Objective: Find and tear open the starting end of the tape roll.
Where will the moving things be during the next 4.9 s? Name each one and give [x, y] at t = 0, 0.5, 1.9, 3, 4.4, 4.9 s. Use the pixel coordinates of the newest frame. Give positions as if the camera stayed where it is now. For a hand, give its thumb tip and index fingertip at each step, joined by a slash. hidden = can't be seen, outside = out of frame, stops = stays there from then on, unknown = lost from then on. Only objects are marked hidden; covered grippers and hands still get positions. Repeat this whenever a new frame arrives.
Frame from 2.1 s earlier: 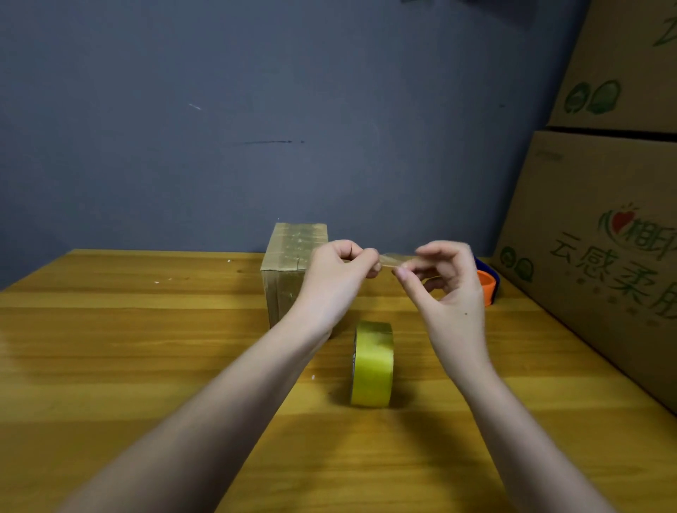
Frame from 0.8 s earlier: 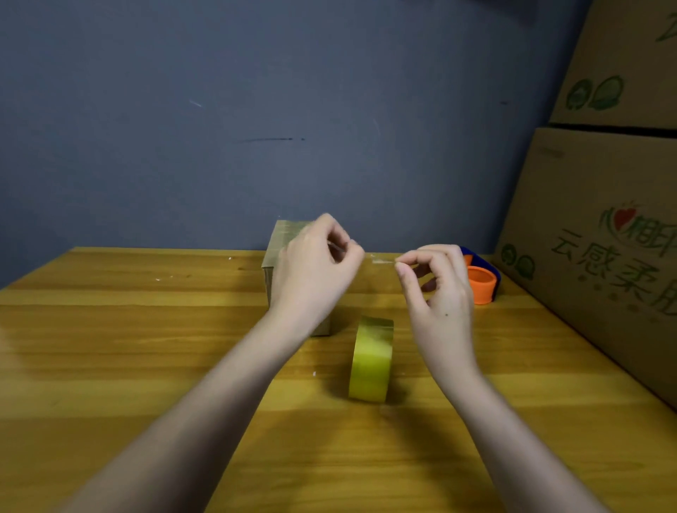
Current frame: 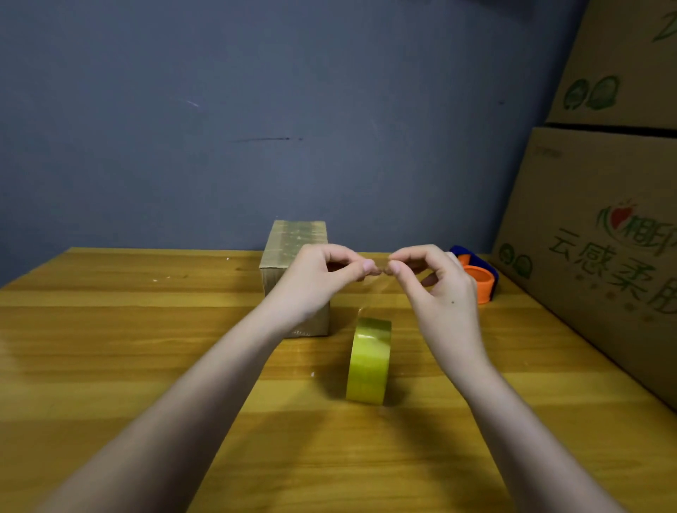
yellowish clear tape roll: [368, 361] [369, 359] [358, 327] [364, 323] [372, 352] [387, 305]
left hand: [374, 262]/[379, 273] [377, 258]/[381, 267] [371, 301]/[371, 319] [382, 317]/[377, 320] [407, 391]/[391, 341] [406, 325]/[401, 302]
right hand: [391, 262]/[389, 257] [396, 263]/[387, 264] [408, 257]/[406, 262] [398, 296]/[392, 285] [374, 275]/[342, 316] [409, 279]/[402, 279]

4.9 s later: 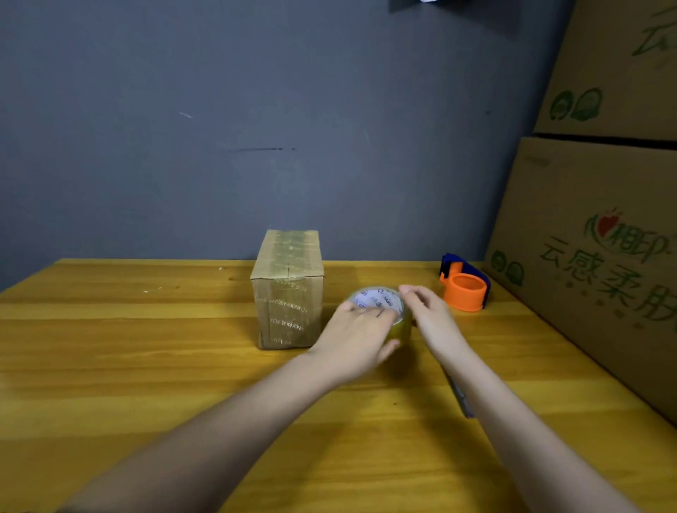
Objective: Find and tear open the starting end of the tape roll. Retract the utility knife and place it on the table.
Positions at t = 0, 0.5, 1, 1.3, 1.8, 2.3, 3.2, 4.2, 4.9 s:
yellowish clear tape roll: [379, 315] [404, 283] [411, 293] stops
black and silver utility knife: [455, 385] [455, 385] [455, 385] [455, 385] [451, 375] [433, 380] [381, 319] [377, 329] [381, 327]
left hand: [398, 335]/[393, 312] [407, 300]/[414, 283] [412, 307]/[421, 288] [420, 319]/[417, 292] [457, 358]/[465, 357] [433, 354]/[440, 355] [379, 344]/[390, 327] [380, 345]/[391, 338] [382, 337]/[394, 355]
right hand: [401, 288]/[394, 288] [422, 283]/[431, 270] [428, 290]/[438, 281] [444, 305]/[447, 298] [451, 354]/[456, 342] [426, 363]/[427, 350] [379, 304]/[368, 309] [369, 319]/[363, 311] [373, 317]/[371, 315]

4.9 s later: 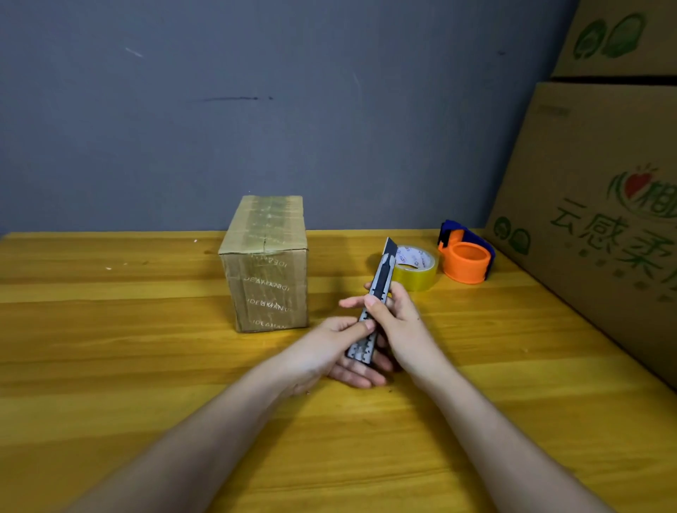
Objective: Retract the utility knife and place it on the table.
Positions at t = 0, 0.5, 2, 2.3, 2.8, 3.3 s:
black and silver utility knife: [374, 304] [369, 307] [368, 287] [358, 281] stops
left hand: [377, 318]/[390, 337] [373, 337]/[384, 337] [382, 326]/[363, 271] [370, 314]/[366, 280] [366, 306]/[355, 289] [357, 307]/[353, 297]
right hand: [366, 295]/[364, 292] [354, 312]/[354, 282] [369, 294]/[375, 275] [354, 301]/[358, 279] [351, 286]/[359, 286] [361, 289]/[370, 301]

